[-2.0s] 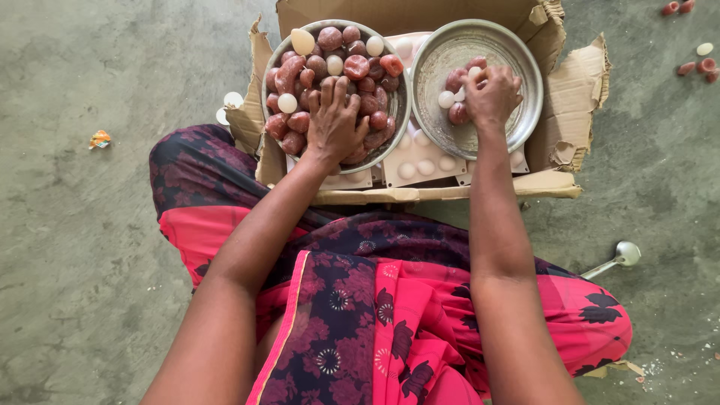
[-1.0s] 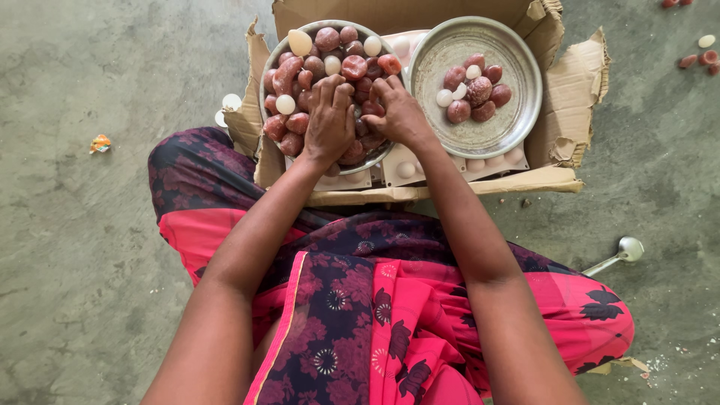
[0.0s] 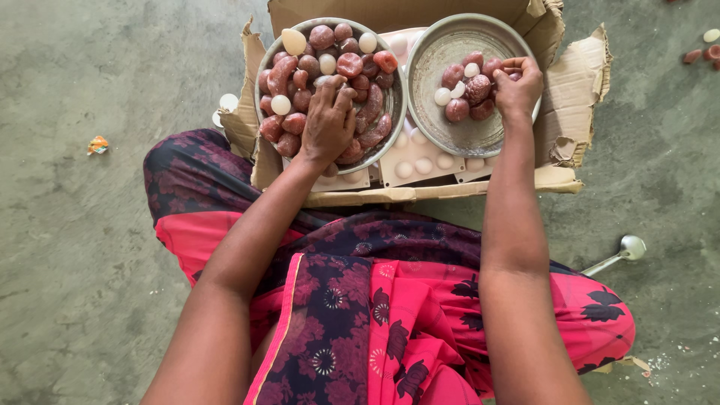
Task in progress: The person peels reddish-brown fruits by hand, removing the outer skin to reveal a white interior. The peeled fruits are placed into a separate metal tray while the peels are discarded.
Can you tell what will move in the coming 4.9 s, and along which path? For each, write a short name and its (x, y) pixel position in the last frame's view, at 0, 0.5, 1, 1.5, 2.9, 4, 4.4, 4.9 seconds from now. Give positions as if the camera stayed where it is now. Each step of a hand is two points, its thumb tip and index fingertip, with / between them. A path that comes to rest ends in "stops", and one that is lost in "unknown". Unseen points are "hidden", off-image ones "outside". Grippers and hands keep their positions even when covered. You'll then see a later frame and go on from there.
curved reddish fruit piece: (376, 132) (376, 132) (376, 132) (376, 132) (376, 132) (376, 132) (388, 122) (489, 120)
left hand: (351, 109)/(352, 91) (351, 111)/(352, 94) (351, 112)/(351, 91) (392, 88)/(404, 97) (428, 128)/(409, 105) (382, 125)/(372, 103) (371, 115)/(377, 101) (375, 111)/(377, 100)
right hand: (495, 71)/(505, 63) (513, 79)/(518, 79) (503, 84)/(511, 77) (399, 103)/(397, 91) (411, 121)/(420, 108) (449, 94)/(454, 75) (382, 121)/(385, 110) (499, 116)/(506, 108)

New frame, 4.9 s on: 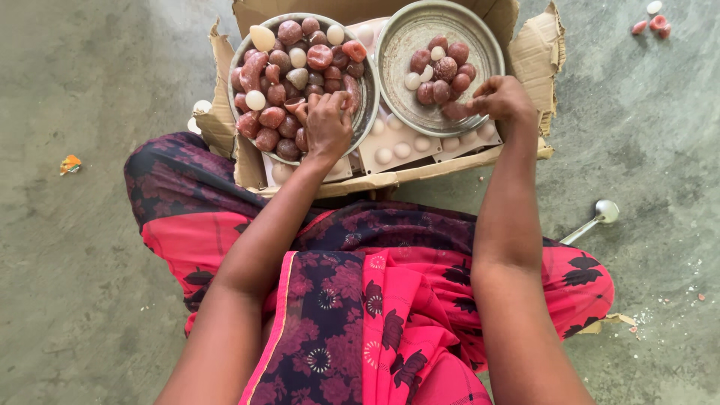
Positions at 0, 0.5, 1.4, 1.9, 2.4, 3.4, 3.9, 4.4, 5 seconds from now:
long reddish fruit piece: (351, 92) (369, 90) (488, 96) (486, 84) stops
left hand: (349, 110)/(349, 99) (361, 105)/(362, 95) (344, 136)/(336, 115) (345, 148)/(334, 108) (339, 96)/(337, 85) (317, 149)/(301, 120) (337, 125)/(315, 110) (343, 107)/(322, 101) (331, 129)/(311, 108)
right hand: (469, 106)/(475, 98) (466, 85)/(476, 78) (501, 89)/(511, 80) (496, 79)/(503, 59) (492, 68)/(506, 46) (398, 90)/(411, 77) (402, 101)/(408, 85) (372, 112)/(377, 97) (413, 127)/(423, 118)

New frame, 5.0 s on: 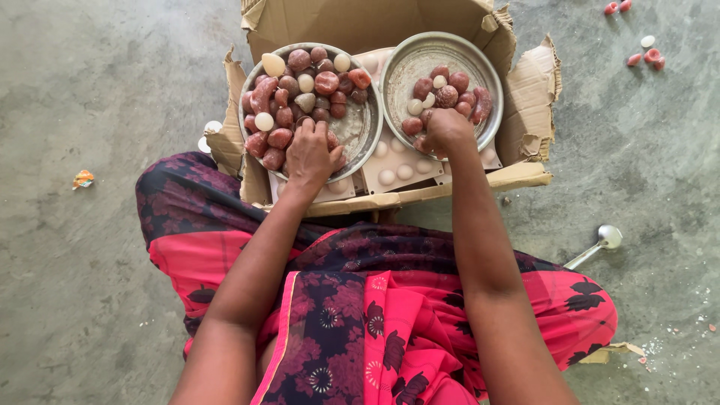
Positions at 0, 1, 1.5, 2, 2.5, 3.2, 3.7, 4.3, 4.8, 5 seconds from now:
large bumpy red fruit: hidden (404, 91) (398, 99) (407, 106) stops
left hand: (342, 150)/(324, 131) (289, 108)/(290, 103) (309, 151)/(298, 139) (313, 146)/(300, 128) (310, 116)/(307, 120) (335, 151)/(316, 120) (332, 149)/(311, 114) (332, 150)/(321, 122) (333, 159)/(331, 142) (334, 170)/(333, 150)
right hand: (421, 149)/(431, 140) (394, 102)/(408, 81) (400, 112)/(397, 88) (349, 136)/(324, 109) (354, 127)/(349, 89) (342, 130)/(329, 119) (456, 54)/(456, 45) (421, 85)/(415, 70) (425, 74)/(420, 65) (422, 101)/(417, 74)

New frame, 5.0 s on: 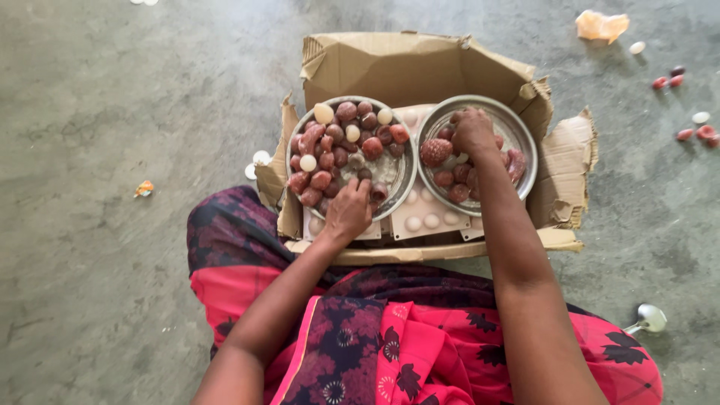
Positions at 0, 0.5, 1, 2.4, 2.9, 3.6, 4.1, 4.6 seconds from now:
greyish cone-shaped fruit: (356, 161) (356, 161) (390, 173) (518, 118) (498, 132) (492, 136) stops
left hand: (366, 203)/(367, 184) (368, 200)/(368, 189) (365, 167)/(360, 160) (458, 134)/(454, 129) (462, 137)/(457, 134) (463, 139)/(458, 135) (462, 143)/(457, 135) (450, 137)/(446, 129)
right hand: (454, 147)/(451, 123) (463, 126)/(467, 125) (379, 172)/(377, 156) (497, 128)/(499, 126) (488, 138)/(488, 138) (490, 145)/(494, 144) (488, 135)/(490, 127) (471, 135)/(482, 131)

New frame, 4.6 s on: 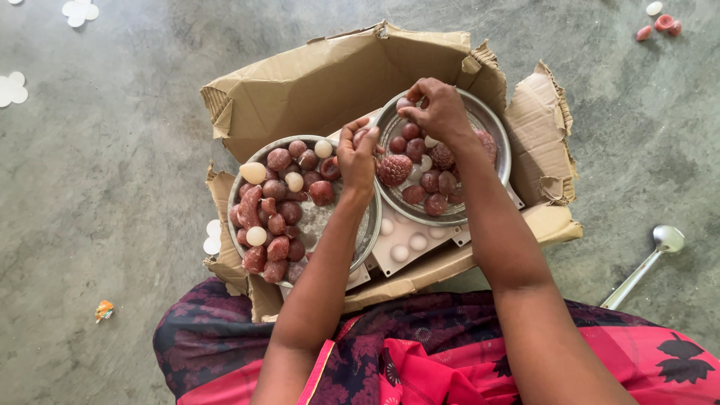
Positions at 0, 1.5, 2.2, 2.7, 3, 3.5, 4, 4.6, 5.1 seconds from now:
small white round fruit: (323, 149) (323, 149) hidden hidden hidden hidden hidden (346, 129) (347, 131)
bright red hollow fruit: (339, 168) (339, 168) (339, 168) (339, 168) (370, 150) (417, 124) (457, 101) hidden hidden
left hand: (374, 128)/(368, 118) (378, 130)/(375, 119) (351, 146)/(330, 129) (353, 147)/(329, 146) (331, 152)/(329, 150) (330, 176)/(326, 155) (347, 173)/(330, 147) (367, 139)/(348, 121) (369, 127)/(343, 123)
right hand: (400, 113)/(411, 102) (433, 98)/(436, 85) (409, 92)/(414, 82) (403, 108)/(406, 90) (353, 184)/(353, 159) (370, 152)/(369, 145) (447, 110)/(459, 101) (384, 141)/(380, 124) (373, 148)/(361, 124)

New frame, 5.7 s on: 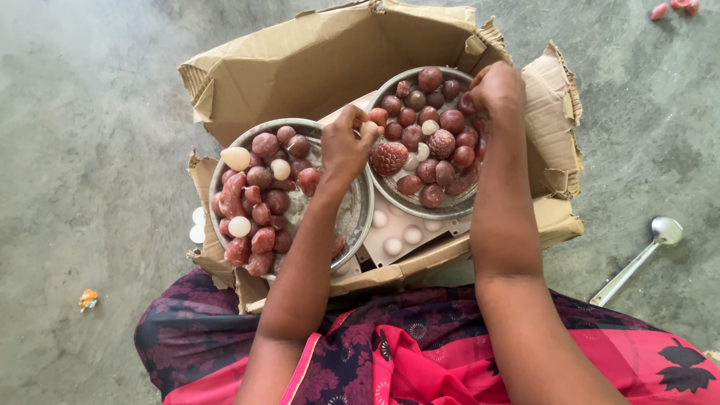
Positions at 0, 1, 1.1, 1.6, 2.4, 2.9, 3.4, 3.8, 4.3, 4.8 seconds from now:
torn cardboard box: (371, 149) (371, 149) (371, 149) (371, 149) (391, 146) (387, 170) stops
small white round fruit: (369, 129) (378, 139) (396, 143) stops
dimpled red fruit: (309, 180) (309, 180) (309, 180) (309, 180) (309, 180) (309, 180) (362, 180) (406, 180) (462, 180) hidden
left hand: (381, 127)/(365, 121) (373, 124)/(363, 110) (375, 123)/(365, 111) (491, 289)/(487, 252) (355, 271)/(374, 258) (322, 242)/(310, 225) (328, 228)/(328, 219) (340, 217)/(328, 217) (340, 220)/(330, 217) (335, 221)/(335, 208)
right hand: (468, 100)/(472, 89) (461, 56)/(460, 56) (457, 56)/(456, 55) (613, 93)/(628, 83) (565, 130)/(595, 133) (355, 171)/(353, 141) (333, 205)/(329, 179) (382, 142)/(374, 151) (461, 130)/(446, 112) (433, 159)/(445, 138)

